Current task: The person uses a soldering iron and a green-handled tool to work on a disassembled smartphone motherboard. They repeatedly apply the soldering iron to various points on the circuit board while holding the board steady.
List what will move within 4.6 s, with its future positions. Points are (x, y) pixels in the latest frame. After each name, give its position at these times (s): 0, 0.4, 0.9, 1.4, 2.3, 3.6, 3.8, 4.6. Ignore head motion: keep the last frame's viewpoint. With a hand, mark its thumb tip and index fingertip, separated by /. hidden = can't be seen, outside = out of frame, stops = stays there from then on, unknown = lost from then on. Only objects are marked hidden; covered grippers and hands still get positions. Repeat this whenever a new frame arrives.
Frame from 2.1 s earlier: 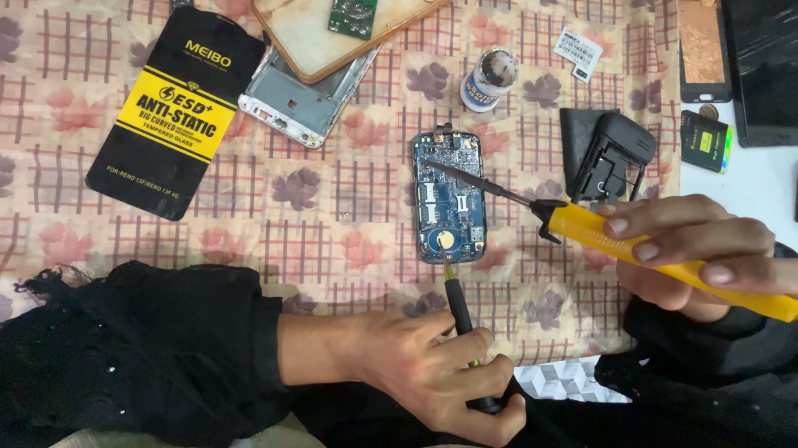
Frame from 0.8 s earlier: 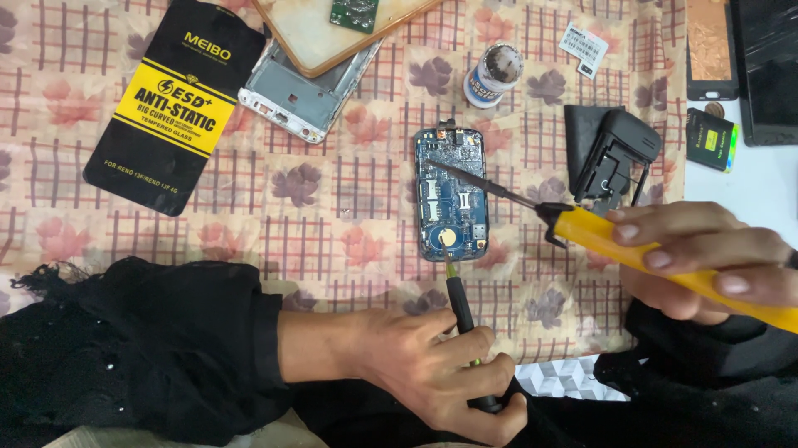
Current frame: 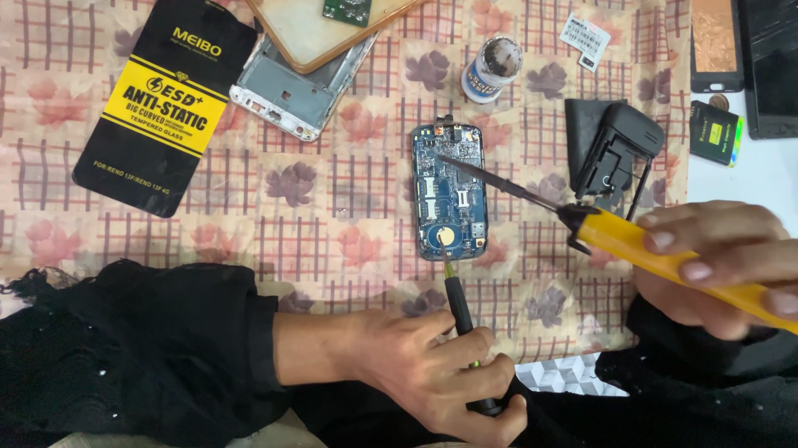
yellow soldering iron: (626, 241) (647, 269) (635, 280) (637, 279) (638, 280) (633, 283) (634, 284) (629, 292)
right hand: (711, 326)/(707, 282) (711, 335)/(724, 302) (652, 324)/(709, 306) (701, 344)/(716, 306) (665, 330)/(711, 305) (668, 332)/(723, 336) (680, 328)/(724, 337) (776, 372)/(721, 352)

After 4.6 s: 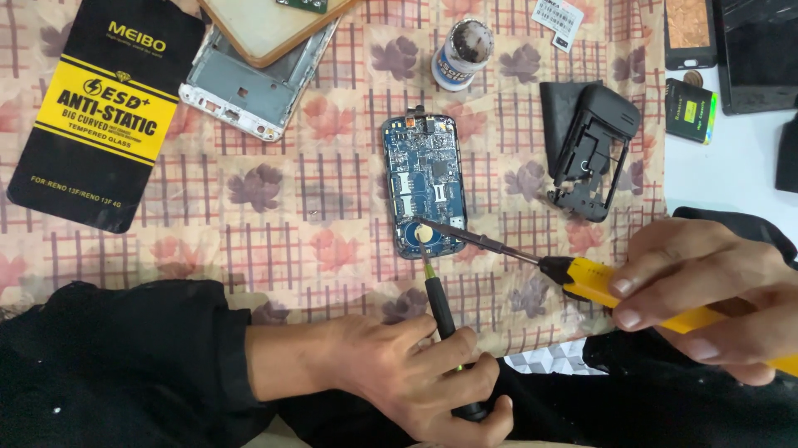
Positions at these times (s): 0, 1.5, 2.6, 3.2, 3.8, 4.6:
yellow soldering iron: (612, 286) (609, 285) (605, 286) (615, 285) (643, 285) (633, 287)
right hand: (759, 365)/(704, 345) (739, 366)/(693, 334) (748, 373)/(700, 330) (774, 386)/(708, 341) (714, 334)/(764, 337) (666, 335)/(717, 324)

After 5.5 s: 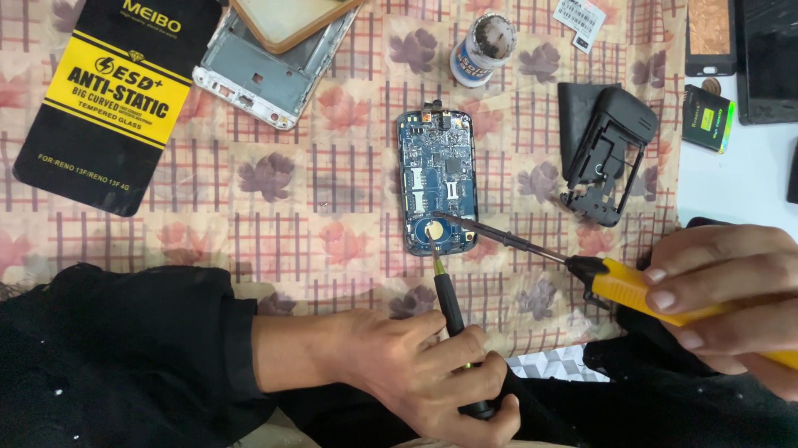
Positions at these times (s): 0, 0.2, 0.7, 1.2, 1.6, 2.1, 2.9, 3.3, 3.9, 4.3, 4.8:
yellow soldering iron: (637, 291) (637, 290) (633, 291) (683, 157) (655, 140) (660, 152) (670, 260) (669, 264) (667, 253) stops
right hand: (671, 348)/(701, 330) (667, 354)/(697, 325) (670, 352)/(698, 324) (752, 226)/(717, 212) (704, 186)/(780, 185) (676, 170)/(726, 173) (755, 325)/(750, 297) (736, 298)/(746, 287) (695, 300)/(734, 287) (781, 292)/(744, 273) (755, 291)/(745, 273)

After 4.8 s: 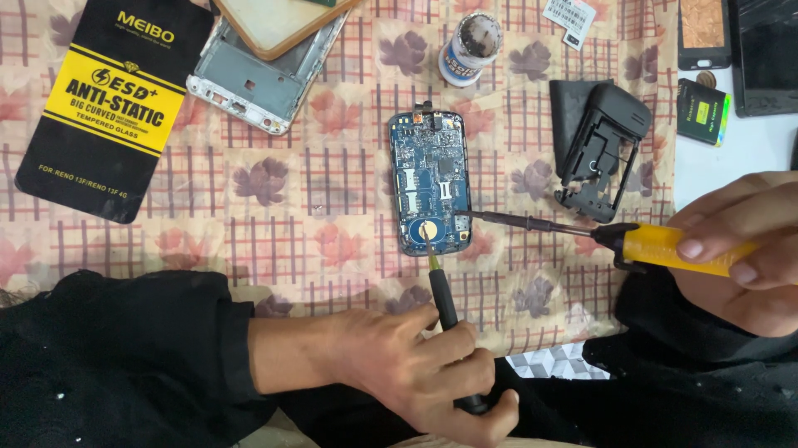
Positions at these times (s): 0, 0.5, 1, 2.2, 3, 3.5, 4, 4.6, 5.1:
yellow soldering iron: (665, 248) (663, 246) (662, 247) (657, 258) (655, 260) (657, 260) (656, 263) stops
black and green screwdriver: (449, 317) (451, 315) (450, 316) (452, 318) (445, 317) (445, 320) (441, 310) (454, 341) (445, 316)
opened phone with blue motherboard: (430, 183) (430, 183) (430, 183) (432, 169) (429, 165) stops
left hand: (485, 375)/(502, 391) (480, 366)/(506, 388) (479, 360)/(497, 385) (488, 374)/(500, 388) (481, 375)/(496, 387) (481, 373)/(497, 388) (483, 364)/(501, 384) (501, 416)/(485, 398) (471, 349)/(496, 389)
right hand: (748, 283)/(739, 267) (746, 284)/(735, 264) (762, 282)/(738, 266) (759, 329)/(715, 289) (743, 322)/(713, 291) (742, 326)/(719, 296) (752, 329)/(724, 299) (683, 316)/(710, 291) (661, 306)/(712, 298)

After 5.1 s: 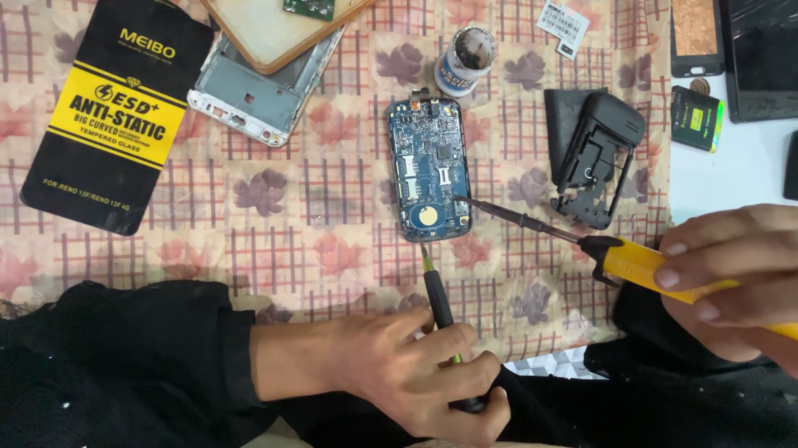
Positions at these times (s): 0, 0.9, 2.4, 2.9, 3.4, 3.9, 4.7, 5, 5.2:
yellow soldering iron: (648, 269) (644, 255) (649, 293) (647, 298) (654, 271) (641, 276) stops
left hand: (468, 351)/(493, 389) (477, 382)/(490, 393) (465, 341)/(495, 388) (465, 342)/(498, 390) (475, 378)/(490, 391) (481, 385)/(495, 393) (484, 390)/(496, 394) (484, 386)/(494, 392) (480, 382)/(497, 394)
right hand: (657, 307)/(706, 298) outside/(724, 294) (682, 340)/(716, 337) (689, 349)/(709, 339) (700, 350)/(715, 329) (767, 387)/(738, 344) (660, 340)/(684, 327) (676, 337)/(707, 326) (684, 334)/(707, 326)

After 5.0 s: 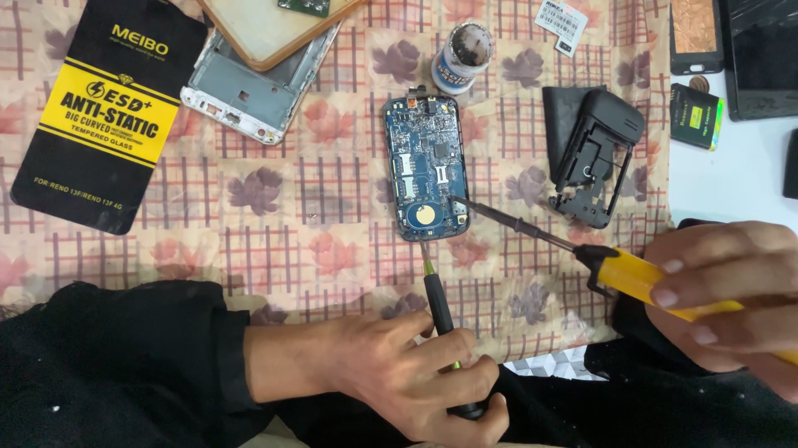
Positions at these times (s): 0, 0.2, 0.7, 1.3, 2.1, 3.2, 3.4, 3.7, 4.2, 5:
yellow soldering iron: (642, 279) (643, 277) (637, 279) (646, 269) (628, 247) (625, 245) (632, 246) (628, 244) (645, 237) (650, 134)
right hand: (678, 338)/(710, 327) (686, 335)/(709, 327) (697, 363)/(710, 333) (768, 388)/(726, 332) (721, 355)/(673, 295) (709, 355)/(684, 295) (748, 343)/(701, 290) (721, 350)/(701, 293) (710, 297)/(692, 274) (706, 156)/(792, 147)

